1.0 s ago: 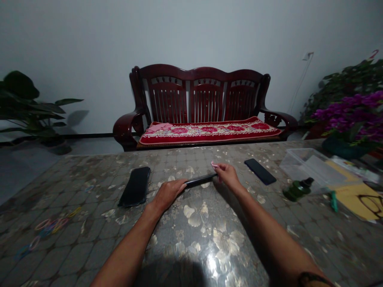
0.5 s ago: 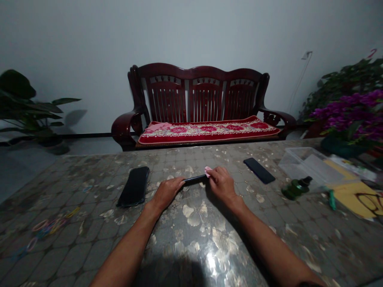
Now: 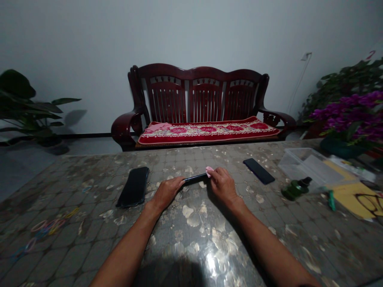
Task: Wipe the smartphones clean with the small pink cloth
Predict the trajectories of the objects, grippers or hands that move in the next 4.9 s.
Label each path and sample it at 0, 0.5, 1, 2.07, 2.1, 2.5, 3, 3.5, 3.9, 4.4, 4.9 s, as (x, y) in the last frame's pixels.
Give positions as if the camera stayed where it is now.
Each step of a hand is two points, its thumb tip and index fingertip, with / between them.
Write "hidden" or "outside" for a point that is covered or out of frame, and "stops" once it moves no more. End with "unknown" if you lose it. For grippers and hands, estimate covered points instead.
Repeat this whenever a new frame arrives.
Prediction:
dark blue smartphone: (197, 178) (197, 177) (196, 178) (202, 178) (202, 178) (188, 179) (185, 175) (183, 177) stops
small pink cloth: (209, 171) (210, 170) (209, 170) (217, 176) (217, 177) (204, 184) (204, 178) (193, 182) stops
left hand: (183, 182)/(185, 182) (182, 182)/(185, 181) (182, 182)/(185, 181) (199, 178)/(199, 183) (199, 177)/(201, 183) unknown
right hand: (211, 177)/(205, 173) (213, 175)/(207, 171) (210, 174)/(209, 174) (215, 180)/(216, 183) (214, 180)/(215, 183) (202, 186)/(200, 185) (208, 178)/(197, 168) (198, 183)/(190, 173) (195, 185)/(187, 173) stops

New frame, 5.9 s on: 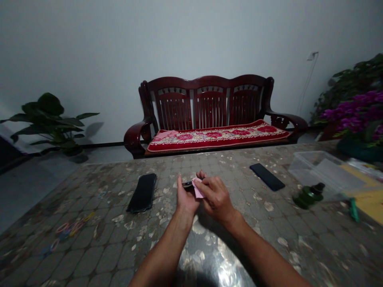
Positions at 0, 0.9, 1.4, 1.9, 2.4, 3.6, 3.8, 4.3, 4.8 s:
dark blue smartphone: (189, 184) (189, 174) (191, 175) (197, 179) (203, 181) (205, 188) (205, 188) (205, 188) (204, 195)
small pink cloth: (197, 189) (204, 190) (204, 194) (206, 188) (227, 172) (223, 177) (223, 176) (224, 176) (220, 177)
left hand: (183, 175)/(197, 173) (179, 168)/(196, 164) (185, 168)/(200, 167) (191, 170)/(206, 174) (207, 188)/(201, 178) (208, 197)/(199, 181) (209, 196)/(199, 181) (210, 196)/(199, 182) (204, 208)/(199, 190)
right hand: (205, 191)/(193, 179) (210, 191)/(198, 181) (210, 196)/(198, 187) (213, 190)/(201, 183) (226, 173)/(223, 169) (222, 179)/(218, 175) (223, 179)/(219, 175) (222, 178)/(220, 175) (219, 178)/(215, 176)

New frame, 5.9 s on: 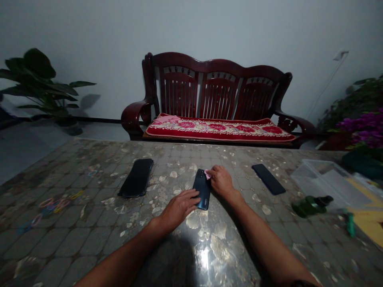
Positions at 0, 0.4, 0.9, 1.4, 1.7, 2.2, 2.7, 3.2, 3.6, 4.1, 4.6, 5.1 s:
small pink cloth: (208, 174) (206, 177) (206, 175) (206, 171) (200, 170) (197, 176) (202, 181) (201, 181) (199, 181) (206, 176) (201, 178) (202, 170)
right hand: (210, 175)/(205, 175) (208, 178)/(204, 178) (208, 176)/(203, 175) (208, 171)/(205, 173) (203, 171)/(199, 172) (200, 177)/(196, 178) (205, 181)/(201, 182) (204, 180)/(200, 181) (203, 182)/(198, 183) (209, 176)/(204, 176) (203, 178)/(199, 180) (204, 169)/(200, 170)

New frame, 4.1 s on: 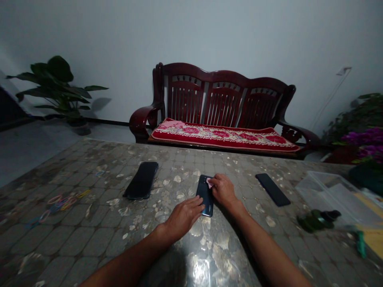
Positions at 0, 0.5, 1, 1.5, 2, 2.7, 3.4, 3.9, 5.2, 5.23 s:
small pink cloth: (209, 183) (204, 184) (205, 176) (200, 187) (210, 185) (209, 183) (207, 184) (207, 188) (198, 186) (198, 187)
left hand: (200, 214)/(205, 209) (201, 214)/(205, 209) (201, 214)/(205, 208) (201, 214)/(205, 209) (201, 214)/(206, 209) (202, 210)/(206, 206) (200, 199)/(205, 196) (198, 180)/(209, 180) stops
right hand: (212, 183)/(207, 183) (207, 185)/(203, 186) (207, 175)/(204, 176) (203, 187)/(199, 188) (214, 186)/(208, 186) (210, 182)/(205, 182) (208, 184)/(204, 185) (210, 187)/(204, 188) (202, 188)/(197, 188) (201, 189)/(196, 190)

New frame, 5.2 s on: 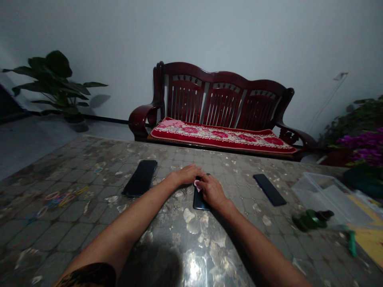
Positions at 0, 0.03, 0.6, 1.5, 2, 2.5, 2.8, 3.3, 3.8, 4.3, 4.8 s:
small pink cloth: (197, 185) (196, 186) (197, 187) (208, 202) (209, 190) (208, 190) (214, 193) (218, 187) (219, 186) (217, 191) (219, 191)
left hand: (197, 181)/(206, 180) (197, 180)/(206, 179) (195, 180)/(207, 179) (194, 179)/(207, 179) (195, 179)/(207, 179) (197, 180)/(207, 179) (194, 184)/(203, 179) (196, 198)/(195, 184) (191, 196)/(193, 182) (192, 196)/(195, 181) (192, 196)/(196, 184)
right hand: (200, 186)/(195, 186) (199, 188)/(195, 188) (200, 188)/(196, 189) (211, 201)/(207, 204) (212, 191)/(206, 191) (211, 191)/(205, 192) (218, 193)/(211, 192) (222, 189)/(214, 185) (223, 188)/(216, 186) (221, 193)/(216, 194) (224, 193)/(216, 192)

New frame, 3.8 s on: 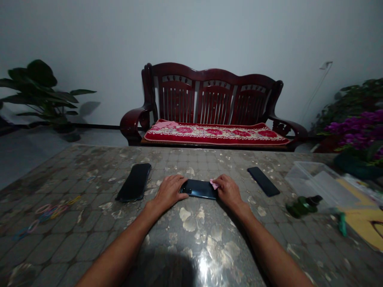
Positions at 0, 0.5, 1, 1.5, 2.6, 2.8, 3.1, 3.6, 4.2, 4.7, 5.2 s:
small pink cloth: (214, 183) (212, 188) (214, 187) (215, 192) (211, 185) (212, 182) (208, 184) (200, 181) (191, 185) (193, 183) (204, 181)
left hand: (187, 195)/(188, 182) (188, 196)/(190, 181) (188, 196)/(191, 183) (188, 196)/(191, 184) (189, 198)/(190, 187) (189, 198)/(190, 187) (188, 198)/(190, 188) (185, 198)/(189, 188) (185, 198)/(188, 192) (185, 197)/(188, 189) (185, 197)/(187, 187)
right hand: (218, 185)/(211, 183) (216, 189)/(211, 191) (219, 189)/(211, 189) (219, 193)/(213, 193) (214, 187)/(209, 185) (214, 184)/(211, 184) (211, 185)/(208, 185) (203, 184)/(201, 184) (194, 185)/(192, 185) (195, 184)/(193, 184) (205, 183)/(203, 185)

